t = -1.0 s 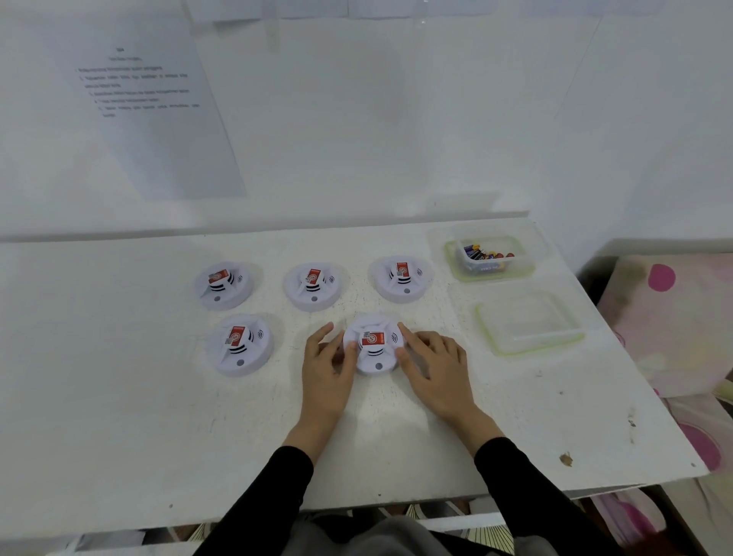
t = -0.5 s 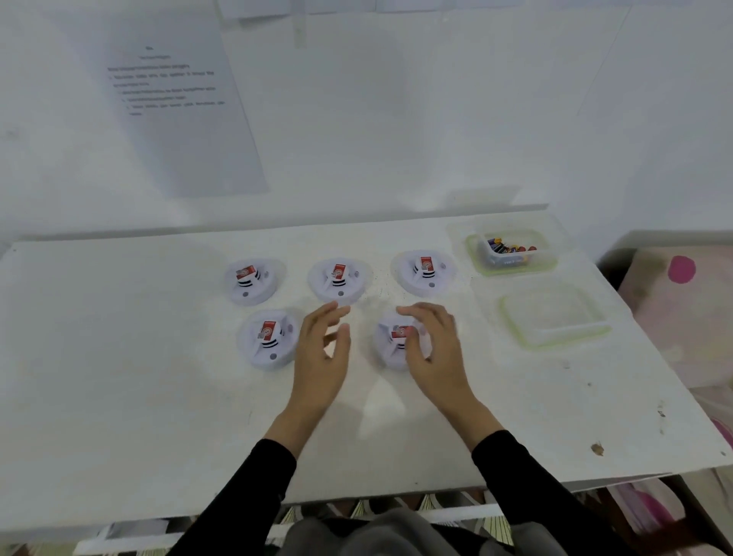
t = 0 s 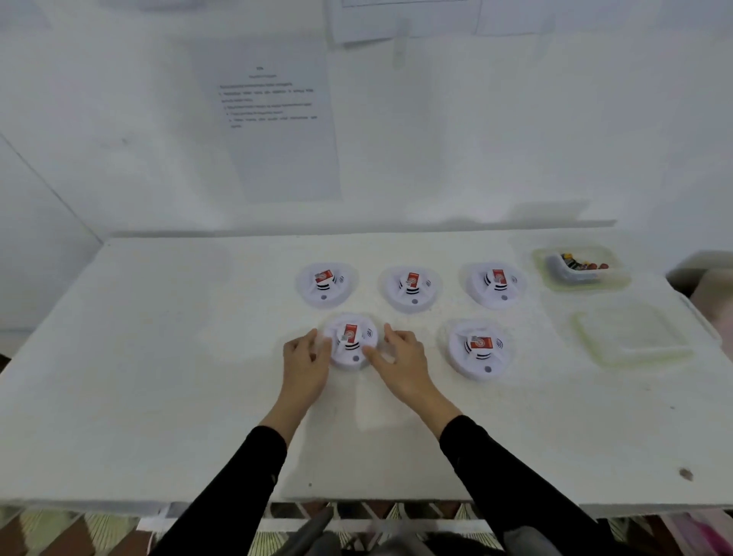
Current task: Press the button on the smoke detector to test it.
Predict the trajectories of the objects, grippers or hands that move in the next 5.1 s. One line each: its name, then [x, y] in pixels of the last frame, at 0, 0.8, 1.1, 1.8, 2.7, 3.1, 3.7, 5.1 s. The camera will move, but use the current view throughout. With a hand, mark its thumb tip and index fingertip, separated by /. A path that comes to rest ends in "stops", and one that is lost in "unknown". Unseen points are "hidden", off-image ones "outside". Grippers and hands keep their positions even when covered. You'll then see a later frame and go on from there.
left hand: [325, 339]/[315, 329] [336, 348]/[331, 324] stops
right hand: [365, 347]/[383, 326] [357, 365]/[381, 332] [357, 366]/[381, 332] [357, 364]/[380, 332] [380, 358]/[382, 337] stops

